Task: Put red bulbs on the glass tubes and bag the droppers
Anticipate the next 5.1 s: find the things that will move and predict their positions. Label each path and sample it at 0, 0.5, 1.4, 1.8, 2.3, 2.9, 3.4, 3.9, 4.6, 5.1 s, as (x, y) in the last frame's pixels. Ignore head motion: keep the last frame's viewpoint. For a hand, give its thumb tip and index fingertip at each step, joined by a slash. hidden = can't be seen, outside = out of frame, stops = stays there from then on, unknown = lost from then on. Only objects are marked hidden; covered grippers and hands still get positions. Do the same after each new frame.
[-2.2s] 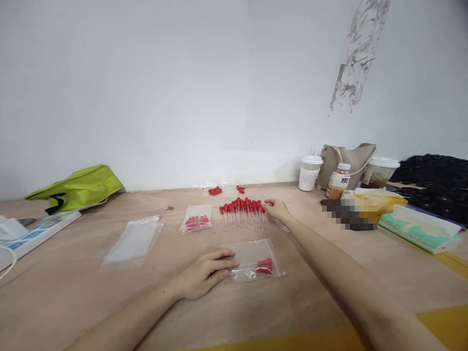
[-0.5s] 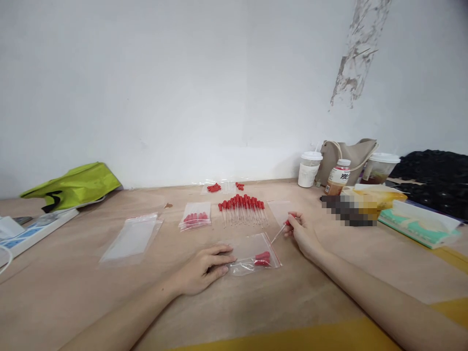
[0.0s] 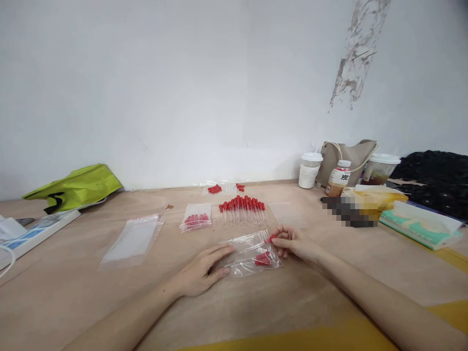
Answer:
glass dropper with red bulb: (263, 243) (248, 250) (248, 250) (248, 250) (248, 250) hidden hidden hidden hidden hidden
glass dropper with red bulb: hidden (264, 210) (279, 215) (287, 218) (279, 230) (251, 246) (243, 244) (243, 244) (243, 244) hidden
glass dropper with red bulb: hidden hidden hidden hidden hidden hidden (264, 210) (268, 217) (276, 230) (261, 247)
left hand: (227, 269)/(236, 248) (227, 270)/(238, 253) (227, 270)/(239, 260) (227, 269)/(239, 256) unknown
right hand: (271, 240)/(274, 238) (267, 239)/(265, 240) unknown

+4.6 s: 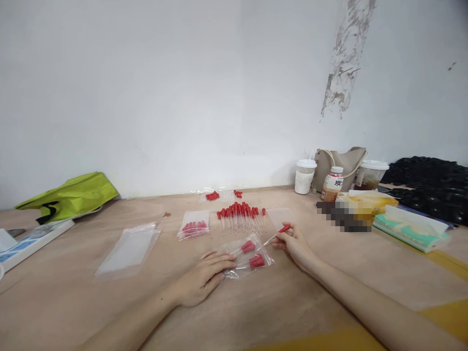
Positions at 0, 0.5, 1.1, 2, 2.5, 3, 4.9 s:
clear zip bag: (246, 256) (246, 259) (249, 259) (283, 216) (276, 219) (278, 219) (270, 219)
clear zip bag: (129, 250) (129, 250) (129, 250) (129, 250) (129, 250) (129, 250) (243, 261)
glass dropper with red bulb: (275, 236) (260, 254) (249, 258) (284, 213) hidden hidden hidden
left hand: (225, 275)/(239, 267) (223, 275)/(235, 268) (224, 275)/(237, 269) (222, 277)/(229, 248) (222, 277)/(231, 250) (223, 279)/(234, 260) (228, 286)/(235, 261)
right hand: (276, 234)/(284, 225) (271, 253)/(270, 248) (268, 246)/(266, 241) (297, 206)/(296, 208) (284, 213)/(284, 220) (284, 200)/(285, 197) (274, 215)/(271, 209)

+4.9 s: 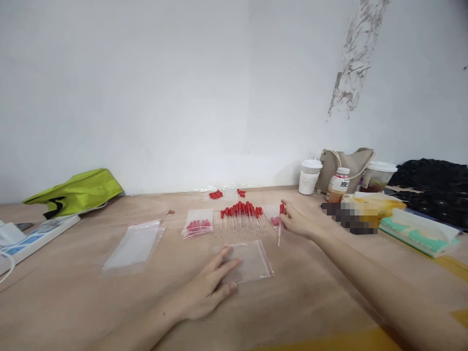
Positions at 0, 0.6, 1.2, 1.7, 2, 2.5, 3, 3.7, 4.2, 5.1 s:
glass dropper with red bulb: (281, 222) (280, 240) (263, 253) (248, 264) (248, 261) (250, 266) stops
glass dropper with red bulb: hidden hidden hidden hidden (262, 216) (262, 216) (268, 209) (279, 234) (267, 246) (248, 261)
left hand: (233, 286)/(240, 261) (226, 279)/(234, 257) (227, 281)/(233, 255) (228, 281)/(235, 257) (226, 275)/(235, 259) (225, 272)/(229, 267) (226, 274)/(235, 262) (226, 273)/(238, 262) unknown
right hand: (278, 216)/(276, 209) (282, 231)/(284, 220) (268, 254)/(268, 248) (261, 262)/(257, 250) (267, 251)/(262, 244) (264, 212)/(264, 210) (264, 208)/(265, 209) (279, 230)/(287, 224) (272, 242)/(276, 237) (262, 253)/(266, 250)

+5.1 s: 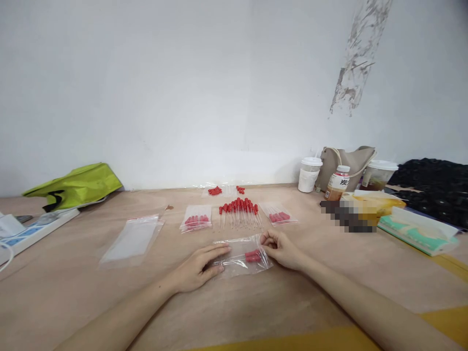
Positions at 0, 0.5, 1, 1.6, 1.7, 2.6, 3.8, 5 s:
glass dropper with red bulb: (257, 214) (257, 214) (260, 209) (279, 233) (275, 234) (246, 255) (241, 247) hidden
glass dropper with red bulb: hidden hidden hidden hidden hidden (256, 215) hidden (248, 245)
right hand: (258, 248)/(263, 245) (270, 220)/(271, 218) (256, 208)/(258, 197) (276, 231)/(285, 221) (274, 231)/(283, 223) (262, 254)/(261, 247) unknown

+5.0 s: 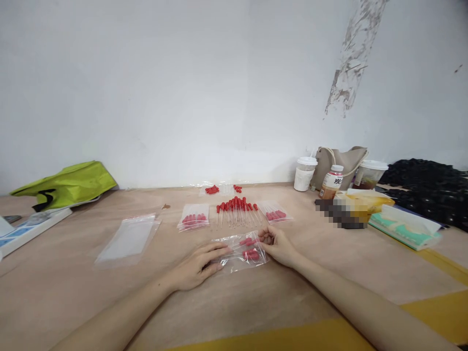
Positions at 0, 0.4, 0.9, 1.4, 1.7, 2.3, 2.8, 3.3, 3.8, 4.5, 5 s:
clear zip bag: (240, 253) (241, 250) (236, 245) (240, 251) (241, 251) (244, 250) (243, 250) (247, 254) (261, 249) (271, 210) (267, 207)
glass dropper with red bulb: (257, 213) (257, 213) (258, 205) (272, 230) (271, 234) (263, 236) (255, 241) (242, 247) (253, 238) hidden hidden
left hand: (221, 265)/(233, 251) (221, 266)/(233, 252) (219, 267)/(232, 251) (221, 268)/(234, 257) (221, 267)/(235, 256) (221, 267)/(235, 256) (220, 266)/(235, 256) (221, 267)/(235, 258) (218, 263)/(230, 247) (218, 266)/(229, 258) (161, 221)/(148, 221)
right hand: (257, 243)/(259, 238) (267, 217)/(265, 217) (257, 209)/(259, 201) (273, 224)/(280, 216) (270, 230)/(274, 219) (267, 232)/(271, 228) (259, 242)/(263, 239) (260, 234)/(261, 234) (267, 227)/(264, 229) (279, 209)/(282, 209) (266, 215)/(265, 216)

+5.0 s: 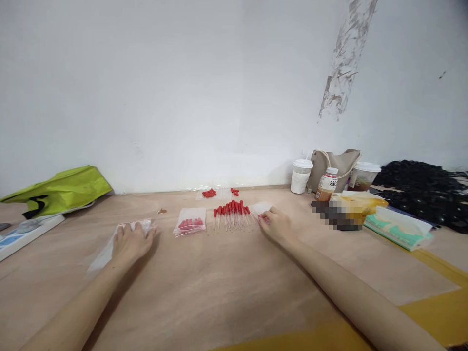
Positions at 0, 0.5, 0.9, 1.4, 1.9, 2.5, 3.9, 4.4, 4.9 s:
clear zip bag: (123, 245) (159, 236) (195, 227) (232, 262) (234, 262) (234, 261) (231, 256) stops
glass dropper with red bulb: (249, 215) (250, 214) (267, 212) (271, 239) (267, 234) (262, 238) (238, 264) stops
right hand: (263, 218)/(262, 219) (249, 215)/(251, 216) (266, 214)/(268, 208) (268, 230)/(279, 222) (266, 224)/(278, 223) (265, 227)/(272, 228) (253, 258)/(253, 267) (246, 209)/(246, 204) (245, 192)/(245, 193)

